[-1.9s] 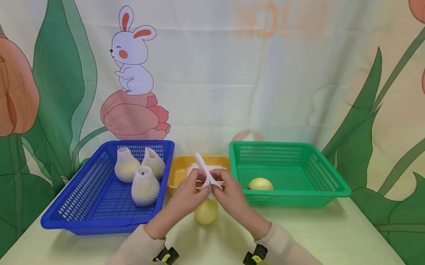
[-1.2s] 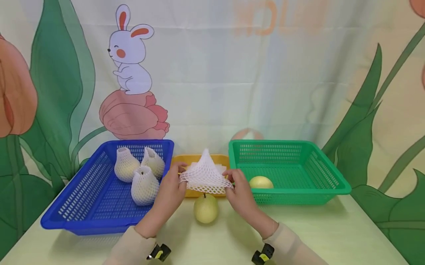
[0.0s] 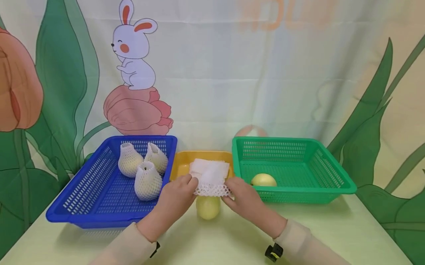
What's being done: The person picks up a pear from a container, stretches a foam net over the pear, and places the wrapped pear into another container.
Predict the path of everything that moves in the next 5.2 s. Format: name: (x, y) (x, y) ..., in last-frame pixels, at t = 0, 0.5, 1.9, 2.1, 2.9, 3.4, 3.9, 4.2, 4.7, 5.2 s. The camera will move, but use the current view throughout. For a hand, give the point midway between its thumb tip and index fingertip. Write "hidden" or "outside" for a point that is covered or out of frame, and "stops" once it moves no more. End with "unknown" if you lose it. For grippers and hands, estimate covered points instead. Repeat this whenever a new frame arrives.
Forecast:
yellow pear: (209, 207) (209, 207) (209, 207) (209, 207) (209, 207) (210, 204) (212, 203) (211, 199) (213, 192) (206, 172)
white foam net: (212, 181) (211, 187) (209, 202) (210, 203) (210, 204) (210, 203) (212, 202) (211, 199) (213, 193) (206, 172)
left hand: (192, 181) (187, 182) (192, 206) (198, 206) (194, 206) (203, 190) (210, 190) (207, 188) (208, 180) (201, 161)
right hand: (218, 185) (221, 185) (219, 204) (216, 205) (218, 207) (222, 206) (223, 205) (225, 205) (225, 204) (212, 204)

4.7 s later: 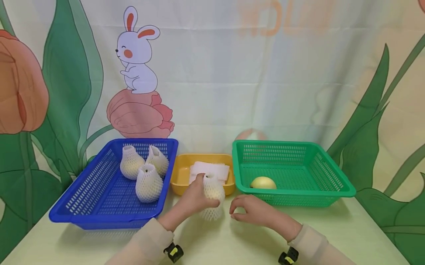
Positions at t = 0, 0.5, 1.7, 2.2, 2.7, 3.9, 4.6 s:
yellow pear: (212, 194) (206, 174) (125, 155) (122, 172) (120, 181) (117, 189) (117, 189)
white foam net: (212, 195) (206, 174) (124, 155) (122, 169) (120, 179) (115, 186) (115, 186)
left hand: (208, 182) (201, 164) (127, 144) (124, 156) (125, 169) (133, 151) (178, 154)
right hand: (225, 207) (212, 206) (151, 208) stops

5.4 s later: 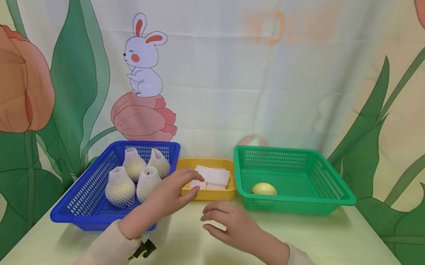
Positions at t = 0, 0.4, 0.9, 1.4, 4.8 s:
left hand: (198, 179) (212, 182) (230, 189) (239, 189) (237, 191)
right hand: (199, 214) (226, 188) (246, 154) (248, 151) unknown

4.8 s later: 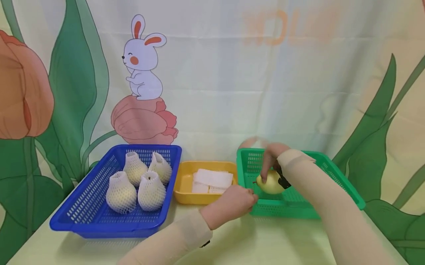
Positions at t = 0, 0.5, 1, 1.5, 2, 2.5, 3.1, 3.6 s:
yellow pear: hidden (277, 166) (277, 157) (233, 189) (210, 218) stops
left hand: (240, 194) (240, 196) (238, 198) (202, 204) (182, 203) (174, 206) (169, 208) (174, 197)

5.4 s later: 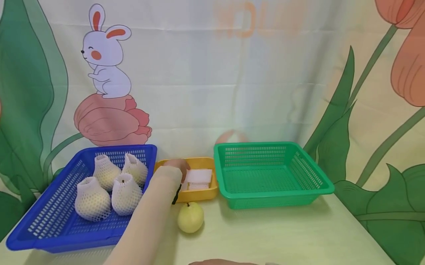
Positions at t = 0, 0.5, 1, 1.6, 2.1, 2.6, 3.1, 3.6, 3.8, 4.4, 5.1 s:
white foam net: (196, 176) (195, 173) (186, 155) (193, 161) (198, 169) (201, 173) (204, 172) (200, 180) (198, 180) (198, 180) (194, 200)
left hand: (184, 170) (185, 167) (178, 153) (183, 166) (190, 176) (197, 184) (195, 183) (191, 182) (177, 177) (177, 176) (169, 201)

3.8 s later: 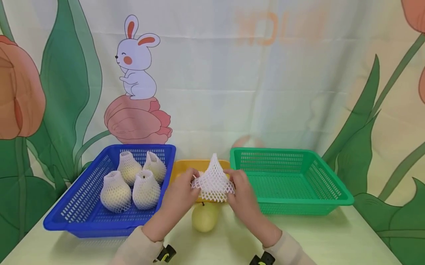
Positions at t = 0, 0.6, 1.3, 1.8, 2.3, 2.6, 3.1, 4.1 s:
white foam net: (214, 181) (214, 181) (209, 200) (207, 205) (206, 211) (205, 214) (207, 218) (209, 220)
left hand: (194, 176) (195, 175) (186, 199) (189, 209) (188, 220) (187, 225) (191, 228) (205, 204)
right hand: (223, 176) (229, 178) (221, 200) (219, 209) (217, 214) (218, 216) (218, 219) (222, 221)

